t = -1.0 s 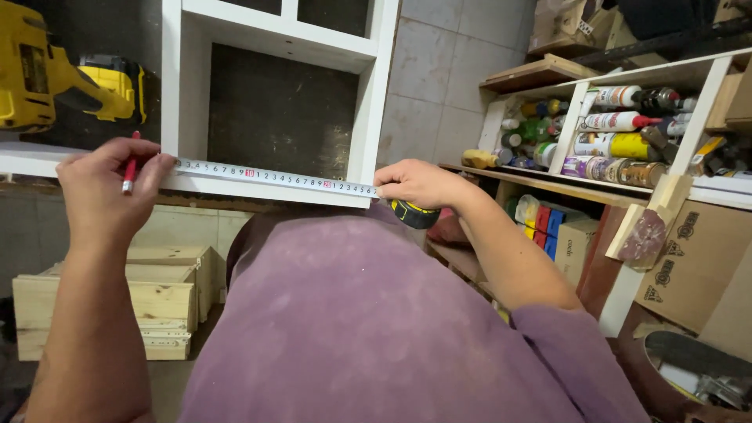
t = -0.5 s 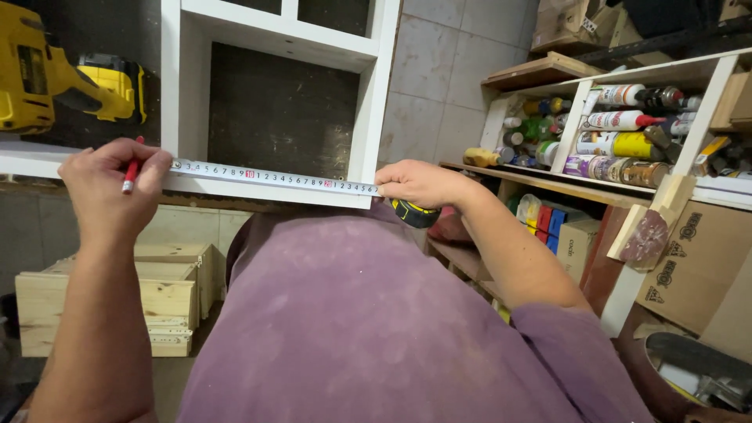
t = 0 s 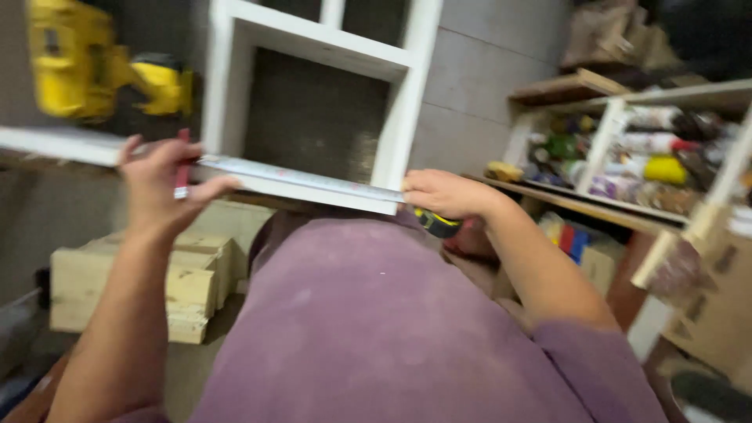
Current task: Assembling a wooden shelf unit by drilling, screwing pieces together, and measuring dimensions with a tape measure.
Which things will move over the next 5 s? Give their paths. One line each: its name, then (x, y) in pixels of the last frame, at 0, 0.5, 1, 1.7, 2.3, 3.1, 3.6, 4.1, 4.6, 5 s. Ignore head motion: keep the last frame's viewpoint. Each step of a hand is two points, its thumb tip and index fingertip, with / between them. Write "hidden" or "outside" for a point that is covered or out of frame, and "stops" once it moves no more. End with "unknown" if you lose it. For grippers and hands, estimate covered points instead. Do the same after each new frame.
red pencil: (182, 165) (193, 163) stops
left hand: (238, 186)/(202, 155) (241, 197)/(198, 162) (239, 193)/(199, 166) (218, 184)/(206, 160) (214, 184)/(206, 164) (222, 185)/(213, 162) (222, 186)/(212, 162) (229, 190)/(210, 161) (233, 191)/(208, 170) (237, 160)/(210, 171)
right hand: (402, 198)/(400, 204) (396, 198)/(404, 205) (400, 196)/(401, 209) (407, 197)/(398, 213) (398, 202)/(400, 218) (402, 199)/(403, 215) (404, 195)/(404, 211) (421, 197)/(421, 214) (414, 197)/(395, 191) (415, 198)/(420, 207)

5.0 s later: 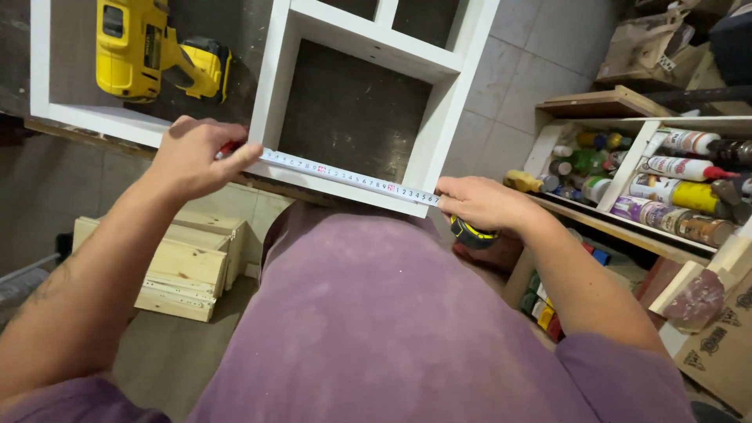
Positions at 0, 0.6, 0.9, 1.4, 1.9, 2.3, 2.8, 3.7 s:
left hand: (266, 149)/(238, 158) (260, 143)/(250, 160) (261, 143)/(241, 158) (254, 175)/(237, 156) (250, 165)/(245, 160) (256, 151)/(230, 165) (253, 155)/(223, 169) (251, 152)/(230, 165)
right hand: (439, 203)/(442, 213) (441, 203)/(441, 214) (441, 204)/(444, 212) (441, 208)/(446, 215) (442, 209)/(443, 219) (433, 211)/(439, 224) (438, 213)/(442, 228) (440, 215)/(441, 231)

